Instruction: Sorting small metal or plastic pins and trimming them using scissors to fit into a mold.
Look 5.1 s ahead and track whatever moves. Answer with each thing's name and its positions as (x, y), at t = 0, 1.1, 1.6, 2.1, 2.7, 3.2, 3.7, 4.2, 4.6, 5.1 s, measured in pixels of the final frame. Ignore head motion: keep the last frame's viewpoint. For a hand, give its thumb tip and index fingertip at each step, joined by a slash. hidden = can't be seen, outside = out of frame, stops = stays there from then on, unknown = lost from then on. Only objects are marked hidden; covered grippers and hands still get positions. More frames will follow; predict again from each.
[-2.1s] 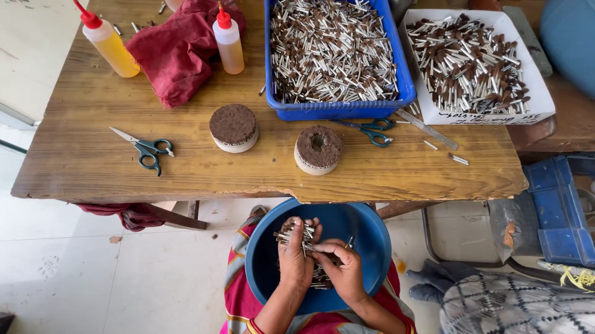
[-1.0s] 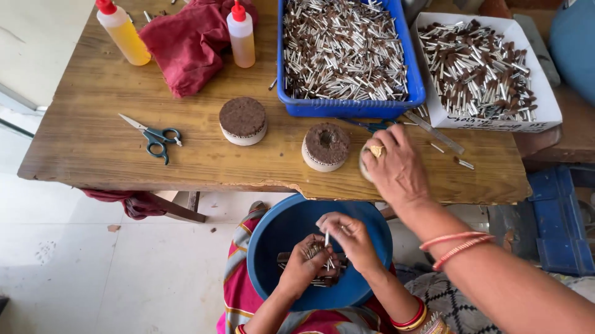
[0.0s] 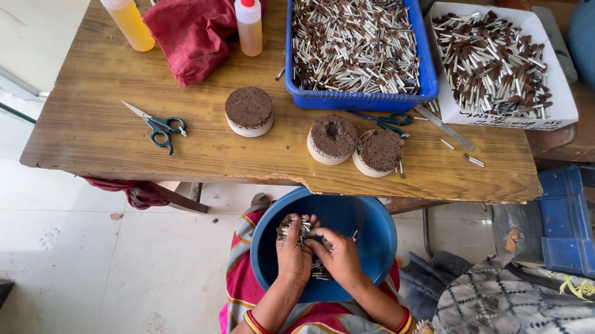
bunch of metal pins with brown bristles: (297, 231) (293, 226) (292, 223) (300, 231) (314, 246) (311, 241) stops
right hand: (309, 241)/(310, 233) (320, 238)/(313, 239) (342, 191)/(342, 185) (308, 263)/(289, 235) (338, 250)/(322, 227) (330, 232)/(327, 232) (327, 235)/(325, 235) (333, 227)/(331, 230) (332, 223)/(329, 221) (333, 224)/(328, 225)

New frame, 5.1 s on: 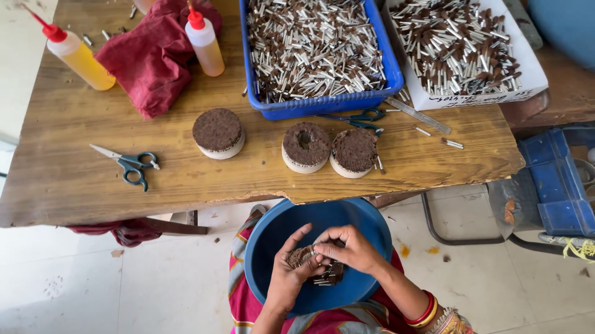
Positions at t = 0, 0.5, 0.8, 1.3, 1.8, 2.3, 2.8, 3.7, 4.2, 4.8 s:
bunch of metal pins with brown bristles: (302, 257) (300, 258) (301, 259) (295, 255) (287, 259) (288, 261) (292, 261) (266, 261) (262, 261) (259, 263)
left hand: (319, 255)/(310, 226) (317, 258)/(308, 225) (318, 257)/(310, 225) (312, 252)/(304, 224) (300, 252)/(298, 230) (301, 257)/(297, 231) (309, 259)/(300, 227) (279, 255)/(278, 237) (271, 255)/(268, 238) (270, 258)/(265, 239)
right hand: (324, 238)/(319, 239) (322, 237)/(319, 241) (317, 245)/(312, 245) (310, 236)/(309, 238) (313, 189)/(313, 188) (307, 230)/(310, 232) (325, 229)/(322, 238) (301, 269)/(305, 267) (303, 270)/(302, 263) (301, 276)/(303, 269)

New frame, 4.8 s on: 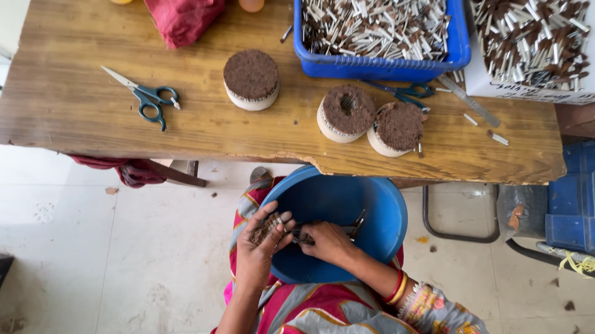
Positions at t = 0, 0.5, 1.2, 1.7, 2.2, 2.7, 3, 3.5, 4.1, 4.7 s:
bunch of metal pins with brown bristles: (266, 229) (285, 228) (308, 232) (310, 234) (307, 230) (308, 231) (311, 229) (312, 232) (307, 230) (305, 229)
left hand: (279, 226)/(275, 206) (295, 223)/(294, 204) (324, 234)/(315, 197) (328, 237)/(319, 197) (322, 226)/(317, 206) (327, 234)/(317, 197) (329, 234)/(319, 197) (332, 236)/(322, 197) (329, 233)/(320, 195) (322, 227)/(311, 193)
right hand: (304, 247)/(306, 241) (387, 93)/(385, 82) (336, 211)/(334, 216) (332, 214)/(328, 217) (340, 201)/(334, 212) (336, 213)/(334, 219) (331, 217)/(326, 219) (329, 217)/(325, 219) (320, 225)/(317, 225) (341, 195)/(337, 202)

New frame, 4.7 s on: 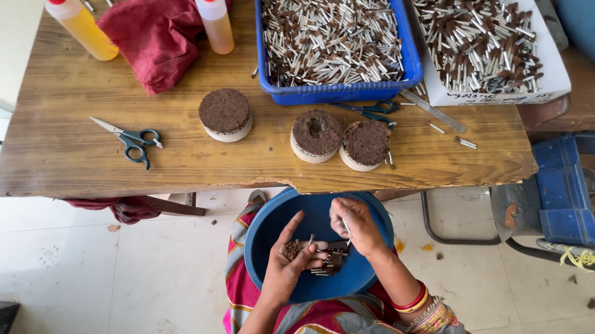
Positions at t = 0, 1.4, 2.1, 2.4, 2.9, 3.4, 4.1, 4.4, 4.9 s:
bunch of metal pins with brown bristles: (297, 250) (297, 249) (300, 250) (297, 250) (284, 246) (282, 238) (297, 246) stops
left hand: (312, 246)/(301, 214) (314, 252)/(302, 216) (319, 252)/(307, 215) (312, 247)/(305, 216) (292, 240)/(291, 223) (291, 233)/(286, 212) (307, 246)/(296, 213) (310, 246)/(298, 212) (314, 249)/(302, 213)
right hand: (328, 213)/(326, 220) (324, 223)/(323, 229) (317, 234)/(314, 238) (309, 241)/(309, 243) (307, 212)/(305, 205) (298, 221)/(296, 216) (315, 233)/(312, 231) (324, 221)/(322, 228) (315, 227)/(314, 232)

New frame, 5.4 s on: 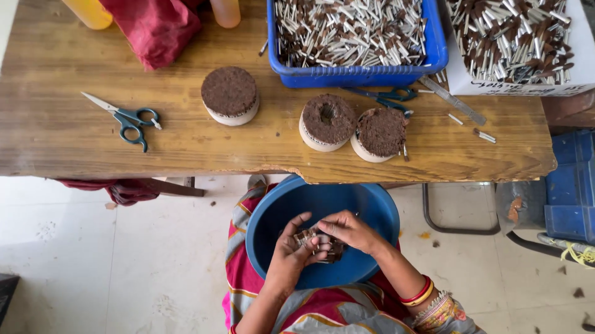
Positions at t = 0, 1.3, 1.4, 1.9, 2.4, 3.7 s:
left hand: (315, 239)/(311, 218) (315, 245)/(299, 205) (318, 247)/(301, 205) (322, 250)/(308, 205) (305, 230)/(296, 202) (246, 235)/(263, 212)
right hand: (327, 218)/(320, 230) (318, 218)/(316, 216) (321, 229)/(319, 229) (327, 221)/(326, 226) (325, 212)/(323, 219) (357, 156)/(379, 132)

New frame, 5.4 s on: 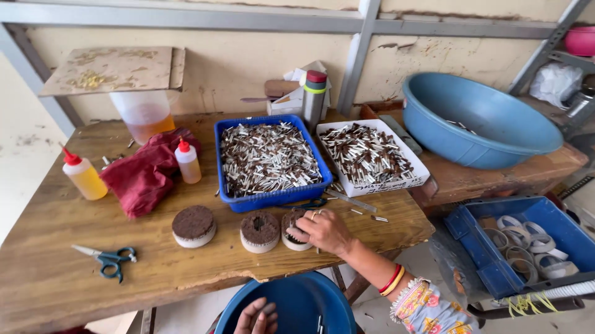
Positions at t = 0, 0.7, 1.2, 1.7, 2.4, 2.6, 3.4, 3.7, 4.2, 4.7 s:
bunch of metal pins with brown bristles: (297, 232) (289, 333) (283, 324) (276, 317) outside outside outside outside outside outside
right hand: (288, 234)/(304, 232) outside/(268, 315) (342, 232)/(335, 227) (320, 271)/(321, 264) outside outside outside/(258, 311) outside/(265, 326) outside/(275, 312) outside/(276, 310)

